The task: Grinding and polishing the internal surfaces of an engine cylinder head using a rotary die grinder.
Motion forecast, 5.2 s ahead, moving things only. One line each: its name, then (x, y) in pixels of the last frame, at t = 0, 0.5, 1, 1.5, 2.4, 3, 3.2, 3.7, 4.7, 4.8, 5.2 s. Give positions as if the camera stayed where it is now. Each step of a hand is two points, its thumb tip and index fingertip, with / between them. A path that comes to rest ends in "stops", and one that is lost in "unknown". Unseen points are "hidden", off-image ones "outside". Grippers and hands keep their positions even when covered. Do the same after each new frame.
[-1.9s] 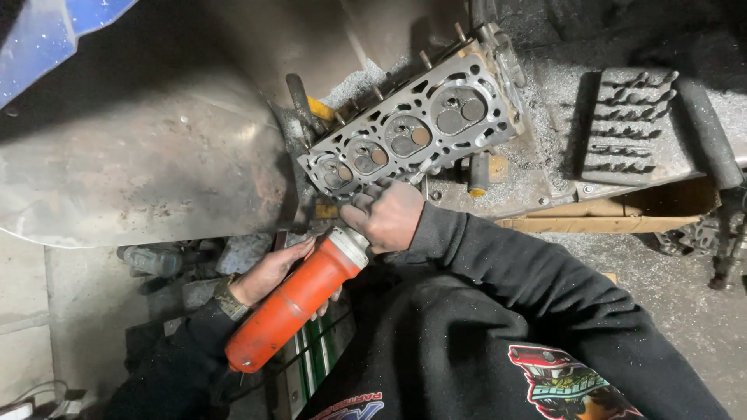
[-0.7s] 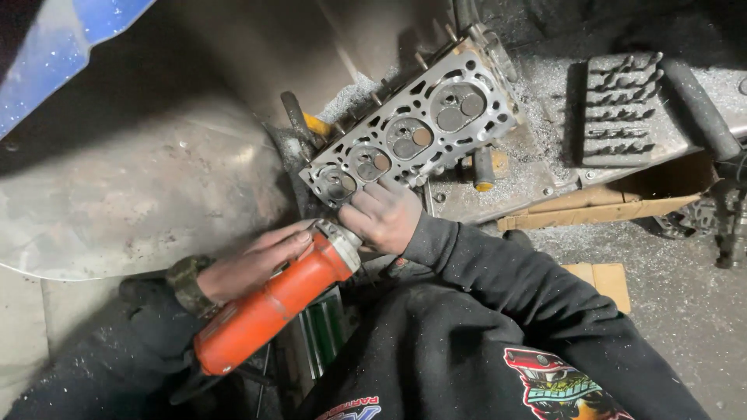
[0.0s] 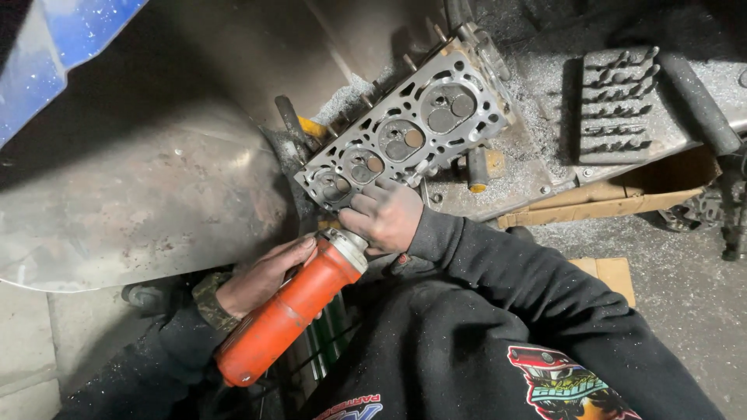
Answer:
orange die grinder: (323, 273) (334, 276) (338, 298) (339, 283) (317, 259) (317, 257) (324, 260) (320, 286) (385, 365) (390, 364) (375, 366)
left hand: (308, 245)/(321, 253) (319, 255)/(337, 279) (314, 274)/(347, 295) (318, 269)/(338, 265) (312, 230)/(329, 223) (313, 229)/(331, 230) (317, 239)/(336, 226) (306, 265)/(325, 265) (369, 378)/(382, 364) (378, 383)/(392, 367) (364, 366)/(391, 353)
right hand: (353, 241)/(351, 217) (375, 250)/(355, 223) (357, 251)/(344, 237) (355, 246)/(356, 230) (355, 240)/(354, 200) (350, 230)/(354, 200) (348, 214)/(354, 204) (340, 241)/(341, 227) (357, 309)/(350, 307) (359, 314)/(350, 313) (366, 314)/(345, 319)

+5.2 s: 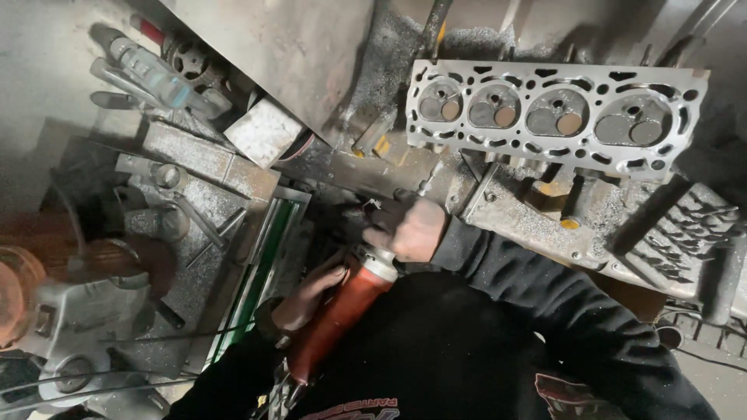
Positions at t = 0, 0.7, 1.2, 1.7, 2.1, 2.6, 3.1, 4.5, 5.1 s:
orange die grinder: (362, 285) (359, 228) (352, 194) (363, 204) (369, 220) (358, 260) (357, 268) (350, 236) (346, 215)
left hand: (344, 276)/(373, 279) (344, 201)/(360, 194) (337, 161)/(346, 164) (355, 174)/(360, 203) (350, 201)/(369, 215) (324, 261)/(332, 241) (320, 270)/(326, 250) (321, 228)/(331, 219) (328, 194)/(353, 207)
right hand: (391, 236)/(370, 227) (397, 197)/(400, 182) (390, 182)/(390, 145) (395, 180)/(386, 150) (409, 187)/(406, 183) (405, 218)/(409, 214) (396, 226)/(401, 223) (381, 201)/(380, 191) (370, 180)/(342, 163)

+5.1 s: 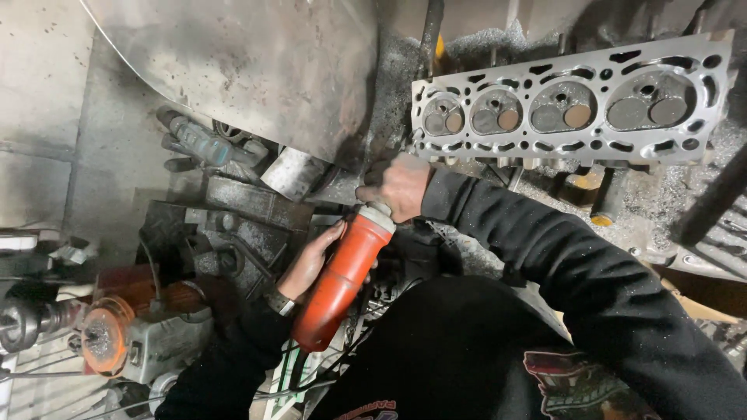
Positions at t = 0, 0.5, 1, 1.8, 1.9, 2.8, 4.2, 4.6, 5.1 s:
orange die grinder: (361, 241) (364, 244) (357, 246) (371, 256) (374, 257) (471, 242) (407, 261) (370, 206) (382, 166)
left hand: (338, 227)/(365, 233) (343, 232)/(358, 223) (345, 235)/(354, 224) (346, 250)/(349, 237) (348, 251)/(352, 237) (463, 228)/(484, 210) (452, 284)/(421, 252) (392, 226)/(362, 208) (394, 177)/(370, 159)
right hand: (380, 203)/(352, 192) (376, 210)/(352, 196) (373, 208)/(348, 192) (377, 214)/(363, 202) (377, 214)/(363, 203) (517, 183)/(520, 176) (579, 261)/(566, 248) (609, 282)/(603, 269) (551, 277)/(548, 236)

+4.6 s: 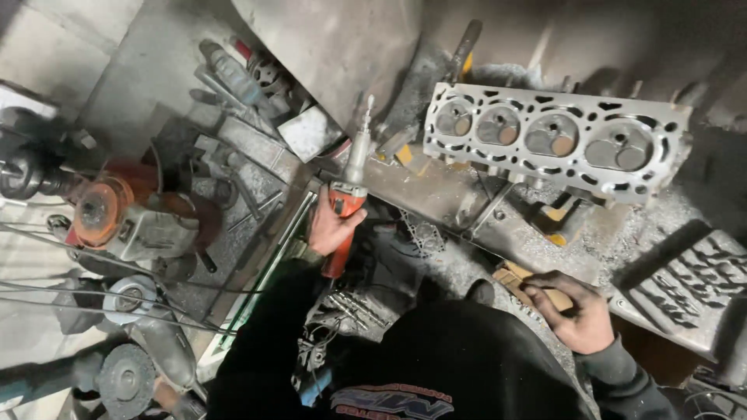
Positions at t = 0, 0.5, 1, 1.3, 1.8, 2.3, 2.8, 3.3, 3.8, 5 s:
orange die grinder: (347, 196) (367, 167) (362, 163) (365, 148) stops
left hand: (362, 215)/(339, 193) (375, 177)/(358, 156) (369, 192)/(345, 158) (390, 258)/(373, 224) (466, 250)/(536, 264) (509, 253)/(542, 241) (394, 159)/(374, 131) (400, 174)/(393, 154) stops
right hand: (528, 299)/(526, 287) (483, 281)/(489, 248) (481, 306)/(503, 286) (494, 328)/(510, 310) (491, 357)/(511, 280) (504, 405)/(514, 318) (528, 228)/(543, 214) (537, 229)/(542, 213) (537, 221)/(550, 205) (535, 229)/(552, 207)

